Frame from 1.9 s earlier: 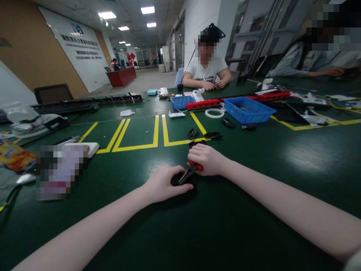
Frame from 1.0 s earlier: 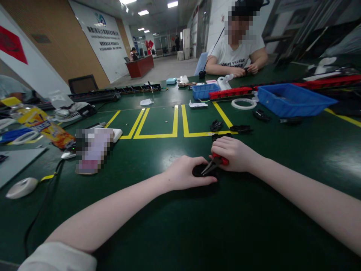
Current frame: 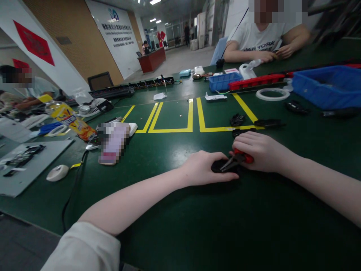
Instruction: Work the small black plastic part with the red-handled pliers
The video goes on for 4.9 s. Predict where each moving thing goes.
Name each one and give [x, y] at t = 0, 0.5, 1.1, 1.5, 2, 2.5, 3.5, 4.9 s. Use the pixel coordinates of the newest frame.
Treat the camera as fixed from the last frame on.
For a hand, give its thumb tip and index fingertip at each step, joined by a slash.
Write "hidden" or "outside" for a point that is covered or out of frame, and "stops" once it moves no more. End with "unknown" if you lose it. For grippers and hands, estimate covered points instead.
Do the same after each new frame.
red-handled pliers: [236, 160] [237, 158] [237, 157] [231, 155] [236, 155] [239, 154] [236, 153] [250, 155]
small black plastic part: [224, 166] [224, 166] [223, 162] [217, 155] [218, 157] [218, 158] [209, 153] [211, 161]
left hand: [238, 179]/[229, 167] [239, 179]/[228, 166] [237, 173]/[227, 162] [229, 162]/[223, 149] [232, 163]/[225, 150] [231, 164]/[227, 151] [202, 151]/[213, 138] [218, 166]/[216, 161]
right hand: [233, 156]/[237, 155] [236, 154]/[235, 154] [234, 151]/[236, 152] [235, 152]/[237, 152] [238, 150]/[236, 147] [238, 147]/[237, 146] [236, 150]/[236, 148] [249, 154]/[252, 148]

